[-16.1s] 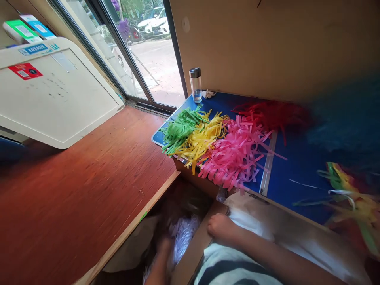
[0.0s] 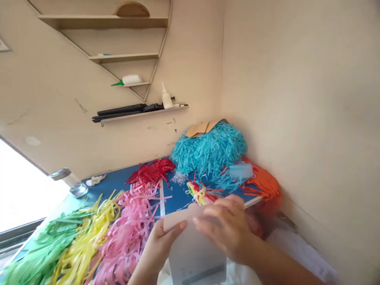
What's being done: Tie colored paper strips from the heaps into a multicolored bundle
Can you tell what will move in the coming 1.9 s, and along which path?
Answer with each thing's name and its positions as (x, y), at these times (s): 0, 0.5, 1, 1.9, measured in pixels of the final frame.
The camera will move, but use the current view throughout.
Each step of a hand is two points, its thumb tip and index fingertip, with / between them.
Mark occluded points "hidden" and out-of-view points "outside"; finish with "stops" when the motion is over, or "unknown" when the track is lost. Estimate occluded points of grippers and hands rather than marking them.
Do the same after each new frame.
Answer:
white packaging card with hang tab: (195, 244) (180, 243) (192, 241) (182, 245)
left hand: (186, 220)/(190, 213) (168, 220)/(175, 221) (175, 217)/(156, 209) (180, 230)/(183, 244)
right hand: (201, 217)/(194, 215) (196, 226)/(193, 230) (214, 226)/(207, 224) (186, 233)/(181, 234)

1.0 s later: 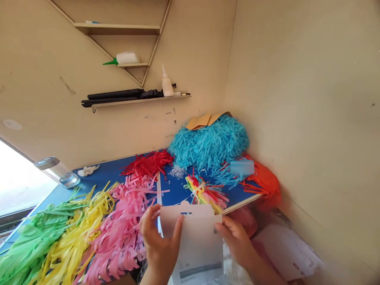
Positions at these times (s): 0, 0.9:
white packaging card with hang tab: (194, 241) (183, 247)
left hand: (175, 215)/(154, 207) (182, 230)/(184, 246)
right hand: (217, 226)/(208, 223) (188, 235)/(183, 237)

